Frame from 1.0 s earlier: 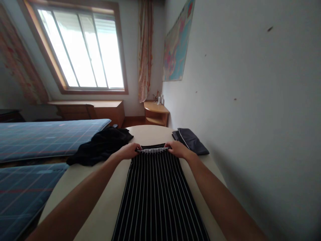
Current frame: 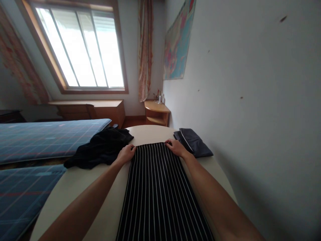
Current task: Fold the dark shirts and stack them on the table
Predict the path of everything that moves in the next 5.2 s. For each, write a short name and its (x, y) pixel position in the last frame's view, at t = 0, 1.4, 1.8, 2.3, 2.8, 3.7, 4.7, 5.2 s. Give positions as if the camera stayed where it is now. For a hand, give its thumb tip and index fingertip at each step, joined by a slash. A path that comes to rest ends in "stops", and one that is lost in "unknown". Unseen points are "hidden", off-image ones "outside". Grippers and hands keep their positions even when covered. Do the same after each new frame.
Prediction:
black shirt with white stripes: (157, 185) (158, 186) (159, 186) (153, 178) (152, 175) (156, 196) (156, 192) (158, 182)
left hand: (136, 147)/(136, 150) (151, 159)/(149, 149) (160, 173)/(156, 157) (169, 191)/(170, 171) (172, 197)/(173, 181) (149, 182)/(148, 166) (155, 171)/(155, 157) (156, 166)/(155, 153)
right hand: (165, 144)/(164, 144) (162, 146)/(158, 142) (155, 154)/(153, 149) (159, 160)/(158, 151) (160, 165)/(159, 157) (154, 177)/(148, 164) (161, 170)/(159, 159) (161, 163)/(159, 154)

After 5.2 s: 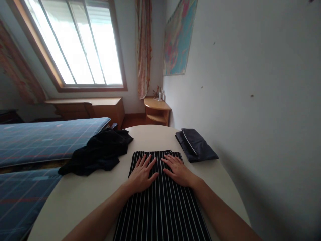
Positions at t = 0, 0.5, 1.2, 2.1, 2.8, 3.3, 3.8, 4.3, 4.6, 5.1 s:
black shirt with white stripes: (160, 191) (158, 201) (158, 197) (155, 195) (153, 204) (147, 216) (149, 193) (153, 187) stops
left hand: (158, 174)/(156, 158) (147, 173)/(143, 160) (166, 216)/(165, 187) (169, 224)/(168, 194) (130, 173)/(132, 157) (128, 175)/(133, 174) (125, 166)/(130, 164) (124, 166)/(130, 164) (124, 164)/(131, 162) (165, 220)/(176, 202)
right hand: (163, 170)/(160, 159) (161, 173)/(161, 160) (161, 160)/(165, 156) (159, 151)/(160, 148) (152, 154)/(152, 151) (141, 229)/(139, 238) (148, 215)/(144, 210) (152, 206)/(145, 197) (147, 222)/(143, 208) (180, 171)/(178, 173)

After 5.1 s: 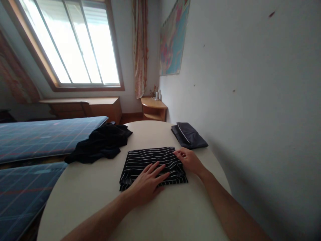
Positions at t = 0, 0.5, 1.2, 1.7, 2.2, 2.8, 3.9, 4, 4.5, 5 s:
black shirt with white stripes: (152, 165) (152, 158) (152, 168) (161, 187) (158, 181) (158, 180) (173, 149) (175, 144) (185, 127) (188, 134)
left hand: (162, 188)/(171, 175) (141, 172)/(153, 172) (148, 165)/(147, 153) (154, 169)/(158, 161) (153, 165)/(152, 154) (159, 174)/(158, 158) (147, 162)/(146, 154) stops
right hand: (175, 151)/(173, 155) (166, 172)/(172, 178) (158, 180)/(156, 168) (160, 168)/(160, 157) (171, 157)/(174, 158) (168, 161)/(173, 165) (172, 134)/(168, 129) (172, 130)/(167, 124) (184, 115)/(182, 110) (193, 127)/(194, 127)

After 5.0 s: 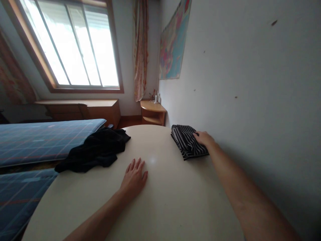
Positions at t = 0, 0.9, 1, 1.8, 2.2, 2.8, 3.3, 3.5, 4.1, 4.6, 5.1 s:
black shirt with white stripes: (189, 141) (195, 144) stops
plain black collared shirt: (98, 149) (98, 149) (98, 149) (98, 149) (96, 149) (99, 151) (144, 171) (145, 171) (154, 225) (150, 196) (166, 231)
left hand: (146, 172)/(144, 162) (142, 169)/(142, 160) (135, 163)/(135, 155) (118, 157)/(118, 151) (118, 157)/(117, 151) (125, 151)/(124, 137) (147, 159)/(149, 151) (143, 167)/(142, 153) (156, 199)/(165, 192) (135, 172)/(131, 165) (145, 209)/(144, 211)
right hand: (194, 134)/(195, 133) (169, 146)/(170, 138) (164, 153)/(165, 146) unknown

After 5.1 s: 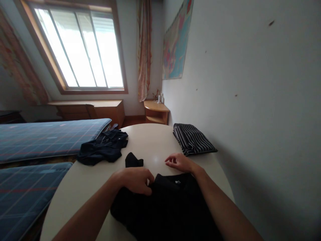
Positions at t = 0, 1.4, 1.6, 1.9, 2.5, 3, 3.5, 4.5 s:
plain black collared shirt: (166, 208) (145, 167) (147, 167) (147, 159) (145, 168) (146, 162) (146, 165) (145, 160)
left hand: (148, 192)/(147, 193) (140, 140)/(141, 138) (146, 157)/(145, 142) (137, 142)/(138, 141) (150, 172)/(156, 164) unknown
right hand: (165, 163)/(165, 163) (168, 159)/(165, 150) (171, 151)/(168, 146) (177, 145)/(177, 134) (170, 160)/(168, 155) (180, 144)/(177, 136) (170, 165)/(167, 147) (166, 173)/(164, 169)

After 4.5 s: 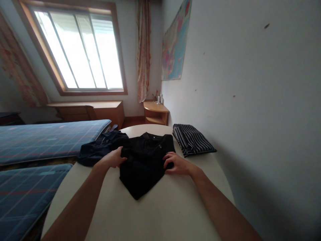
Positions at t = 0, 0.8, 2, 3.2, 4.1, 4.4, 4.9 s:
plain black collared shirt: (145, 161) (149, 156) (153, 153) (150, 153) (151, 153) (151, 153) (150, 156)
left hand: (126, 159)/(123, 149) (131, 152)/(131, 144) (126, 149)/(127, 144) (119, 142)/(116, 135) (117, 148)/(119, 142) (113, 148)/(118, 143) (115, 147)/(118, 143)
right hand: (166, 173)/(164, 169) (165, 157)/(165, 147) (175, 149)/(176, 136) (190, 143)/(184, 140) (169, 168)/(163, 165) (169, 170)/(167, 168) (166, 164)/(167, 166)

